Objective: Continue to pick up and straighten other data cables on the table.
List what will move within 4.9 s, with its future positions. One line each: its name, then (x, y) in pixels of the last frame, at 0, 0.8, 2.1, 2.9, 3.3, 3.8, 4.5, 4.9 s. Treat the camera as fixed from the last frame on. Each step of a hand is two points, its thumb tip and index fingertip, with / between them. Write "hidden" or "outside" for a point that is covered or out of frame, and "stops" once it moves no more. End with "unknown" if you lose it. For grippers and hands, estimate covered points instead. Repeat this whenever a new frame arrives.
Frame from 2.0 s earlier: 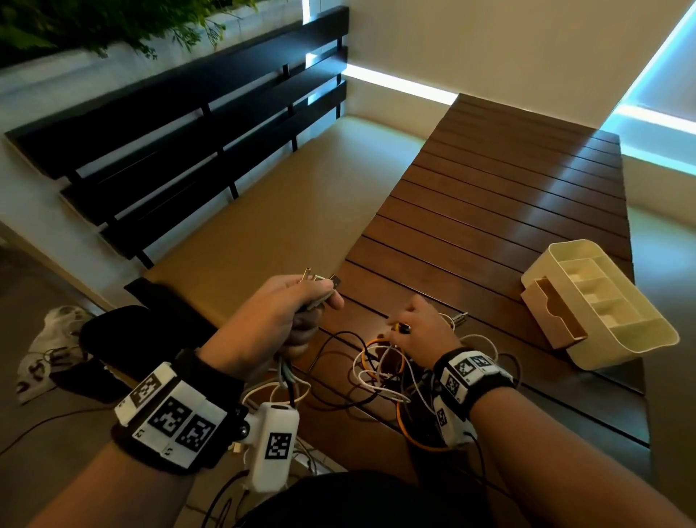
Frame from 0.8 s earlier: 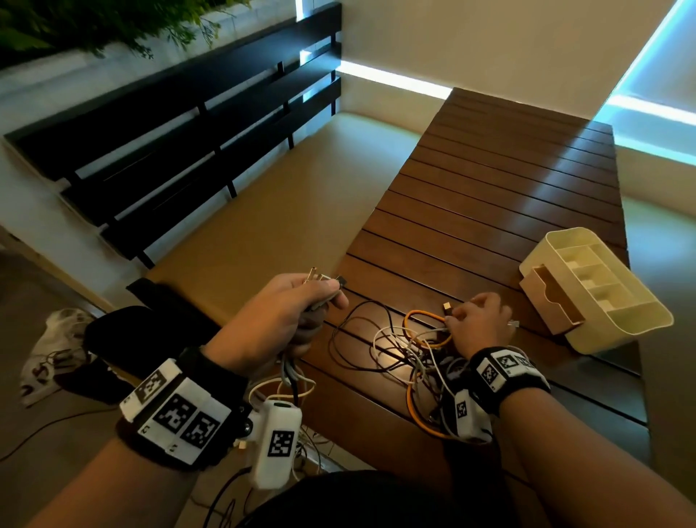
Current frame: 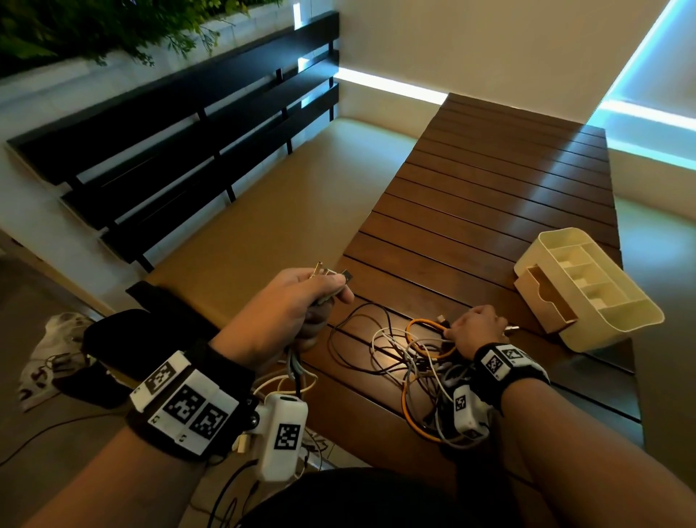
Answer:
bundle of USB cables: (318, 294) (328, 299) (360, 281) (392, 283) (384, 277) (361, 250) (376, 276) (352, 270)
black data cable: (361, 337) (386, 355) (429, 318) (406, 320) (409, 319) (414, 317) (421, 283) (410, 289)
orange data cable: (411, 378) (413, 377) (402, 392) (412, 400) stops
white data cable: (399, 352) (407, 372) (406, 385) (411, 381) stops
left hand: (340, 276)/(350, 301) (351, 285)/(361, 308) (376, 278)/(387, 280) (411, 283)/(423, 276) (418, 263)/(420, 274) (379, 230)/(396, 248) (418, 277)/(407, 285) (392, 262)/(379, 286)
right hand: (443, 333)/(456, 328) (431, 317)/(436, 311) (427, 275)/(439, 257) (414, 291)/(409, 282) (403, 304)/(416, 281) (424, 323)/(423, 323) (423, 291)/(425, 289) (418, 309)/(423, 296)

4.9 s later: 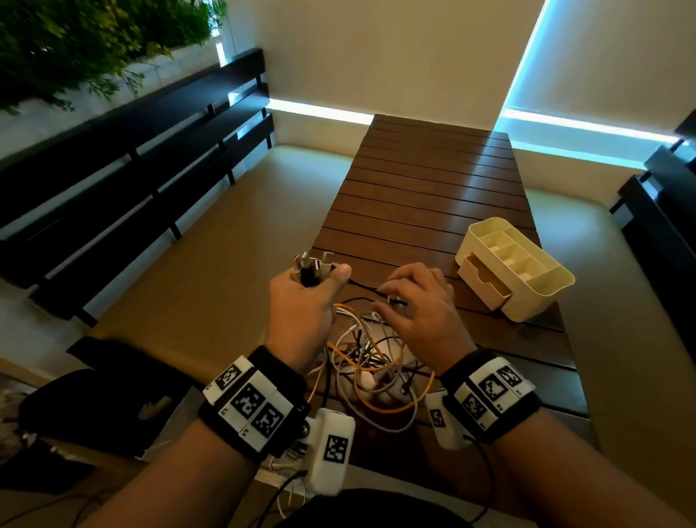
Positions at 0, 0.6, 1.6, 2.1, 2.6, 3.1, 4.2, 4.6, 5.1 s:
bundle of USB cables: (310, 277) (330, 276) (322, 272) (307, 272) (323, 273) (320, 274) (347, 183) (408, 180) (390, 200)
black data cable: (364, 286) (370, 288) (382, 271) (368, 271) (361, 278) (366, 269) (389, 200) (430, 180) (444, 189)
orange data cable: (377, 376) (377, 376) (387, 383) (376, 391) (370, 403) (373, 400) (382, 388) (406, 384) (407, 372)
white data cable: (372, 359) (372, 359) (368, 365) (377, 366) (366, 365) (371, 358) (390, 351) (413, 346) (418, 344)
left hand: (345, 265)/(336, 286) (362, 267)/(363, 279) (356, 260)/(346, 284) (346, 251)/(330, 286) (350, 265)/(346, 243) (342, 265)/(344, 283) (361, 189)/(368, 187) (405, 183)/(424, 166) (385, 204)/(399, 204)
right hand: (375, 304)/(377, 293) (365, 306)/(357, 291) (391, 309)/(398, 304) (385, 287)/(375, 277) (378, 281)/(370, 283) (380, 276)/(374, 286) (411, 225)/(404, 228) (428, 182)/(423, 180) (482, 179)/(478, 188)

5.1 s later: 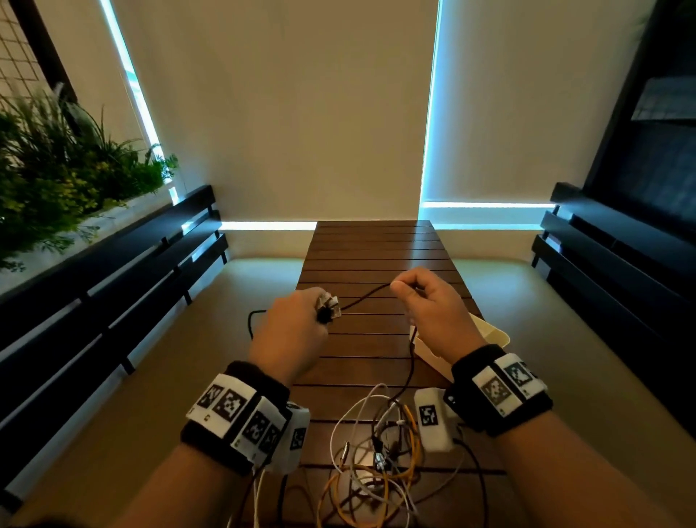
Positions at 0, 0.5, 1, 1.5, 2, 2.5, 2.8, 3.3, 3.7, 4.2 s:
bundle of USB cables: (326, 311) (344, 319) (296, 314) (339, 331) (292, 314) (332, 322) (306, 305) (326, 321) (332, 330) (283, 305)
black data cable: (367, 295) (362, 309) (348, 287) (358, 323) (342, 300) (353, 314) (353, 312) (350, 322) (332, 278) (303, 285)
orange data cable: (370, 474) (357, 505) (367, 502) stops
white data cable: (370, 441) (372, 450) (382, 438) (377, 434) (378, 441) (336, 471) stops
left hand: (322, 316)/(334, 314) (348, 326)/(354, 329) (310, 308)/(316, 306) (341, 340)/(356, 328) (304, 307)/(310, 315) (331, 323)/(336, 317) (316, 300)/(324, 301) (323, 327)/(333, 281) (333, 335)/(340, 296) (307, 290)/(314, 294)
right hand: (394, 282)/(392, 289) (367, 305)/(366, 310) (392, 314)/(387, 321) (361, 318)/(357, 324) (375, 325)/(365, 333) (367, 314)/(359, 311) (375, 341)/(372, 346) (366, 344)/(360, 341) (360, 332)/(350, 330) (350, 358)/(347, 359)

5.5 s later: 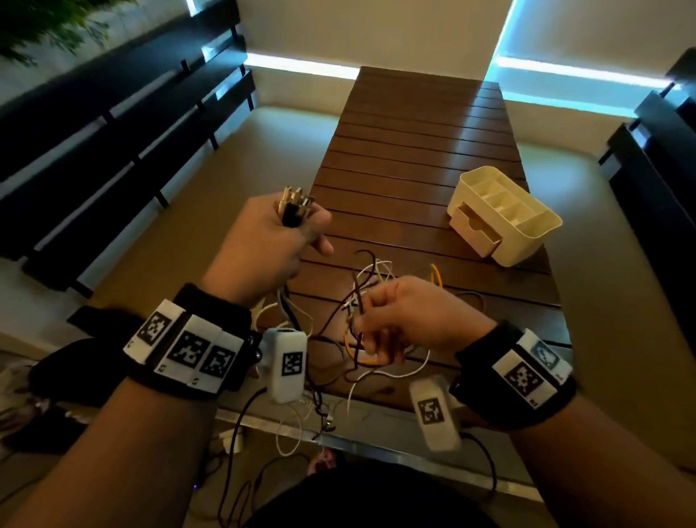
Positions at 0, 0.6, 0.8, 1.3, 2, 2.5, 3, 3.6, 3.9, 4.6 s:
bundle of USB cables: (291, 216) (296, 229) (301, 231) (240, 228) (302, 275) (306, 276) (322, 274) (314, 271) (318, 260) (327, 243)
black data cable: (357, 305) (323, 356) (325, 329) (291, 346) hidden hidden hidden hidden hidden hidden
gray data cable: (476, 297) (476, 297) (476, 297) (476, 297) (476, 297) (476, 297) (476, 297) (423, 294) (400, 282) (392, 256)
orange data cable: (375, 343) (375, 343) (375, 343) (375, 343) (375, 343) (375, 343) (375, 343) (375, 343) (380, 333) (384, 328)
white data cable: (375, 294) (375, 294) (375, 294) (375, 294) (375, 294) (375, 294) (375, 294) (375, 294) (381, 293) (390, 299)
left hand: (323, 214)/(327, 225) (327, 224)/(335, 233) (335, 221)/(348, 229) (273, 216)/(286, 225) (326, 261)/(321, 279) (330, 267)/(314, 289) (346, 267)/(331, 289) (337, 263)/(320, 287) (341, 252)/(328, 272) (351, 236)/(344, 252)
right hand: (355, 322)/(364, 331) (346, 338)/(339, 293) (309, 363)/(291, 306) (291, 388)/(285, 378) (372, 348)/(375, 335) (383, 326)/(386, 319) (391, 305)/(411, 308) (371, 315)/(370, 312) (390, 273)/(392, 266) (389, 247)/(382, 236)

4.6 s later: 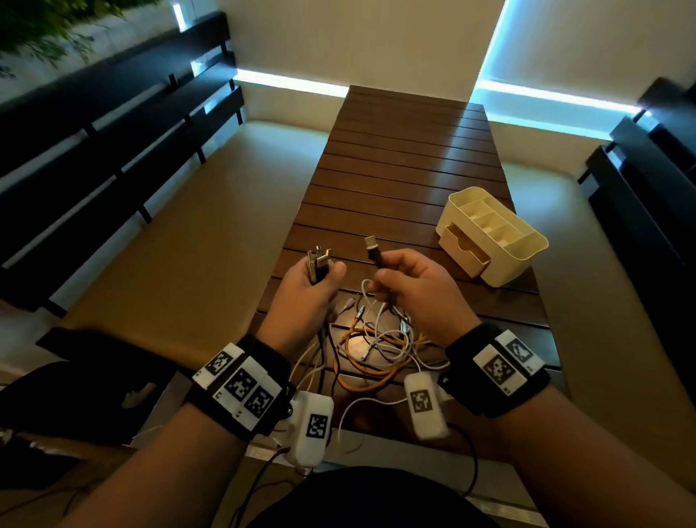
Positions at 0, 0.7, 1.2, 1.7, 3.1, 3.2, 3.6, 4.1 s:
bundle of USB cables: (318, 270) (321, 243) (300, 235) (346, 273) (349, 276) (343, 275) (292, 250) (342, 268)
gray data cable: (384, 283) (355, 282) (352, 302) (374, 279) (371, 280) (365, 285) (364, 261) (375, 264)
left hand: (342, 262)/(335, 279) (347, 232)/(345, 250) (336, 235)/(322, 246) (379, 278)/(363, 295) (370, 283)/(360, 291) (367, 283)/(349, 294) (322, 253)/(316, 266) (368, 268)/(354, 284)
right hand: (381, 274)/(374, 262) (363, 291)/(364, 297) (386, 299)/(385, 308) (376, 274)/(374, 279) (362, 284)/(364, 290) (367, 279)/(367, 284) (404, 268)/(400, 281) (379, 263)/(378, 276)

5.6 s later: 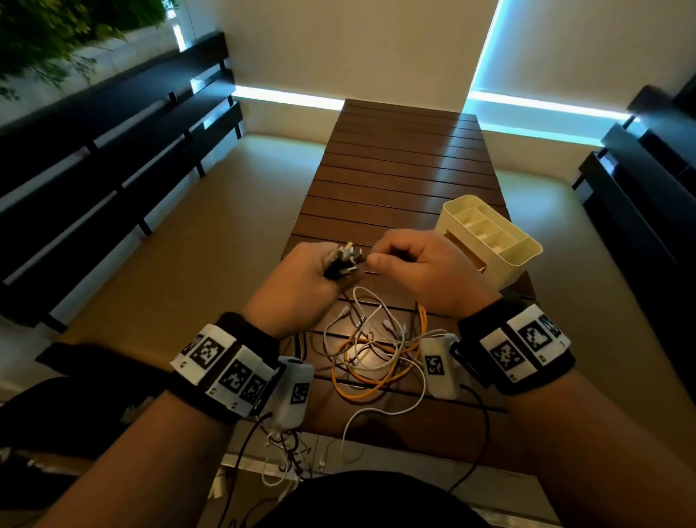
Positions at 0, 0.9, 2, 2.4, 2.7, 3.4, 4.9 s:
bundle of USB cables: (340, 263) (245, 276) (300, 333) (286, 300) (254, 268) (280, 301) (319, 263)
gray data cable: (364, 259) (297, 327) (290, 430) (303, 389) (302, 372) hidden hidden
orange data cable: (372, 366) (372, 366) (372, 366) (372, 366) (372, 366) (372, 366) (395, 361)
white data cable: (375, 337) (375, 337) (375, 337) (375, 337) (375, 337) (372, 350) (377, 353)
left hand: (363, 270)/(347, 286) (278, 283)/(262, 298) (331, 351)/(343, 360) (318, 299)/(331, 306) (287, 257)/(302, 267) (308, 295)/(316, 308) (346, 264)/(352, 275)
right hand: (369, 255)/(368, 265) (312, 365)/(314, 382) (380, 349)/(378, 350) (322, 382)/(295, 336) (302, 400)/(296, 403) (399, 353)/(402, 367) (414, 307)/(414, 308)

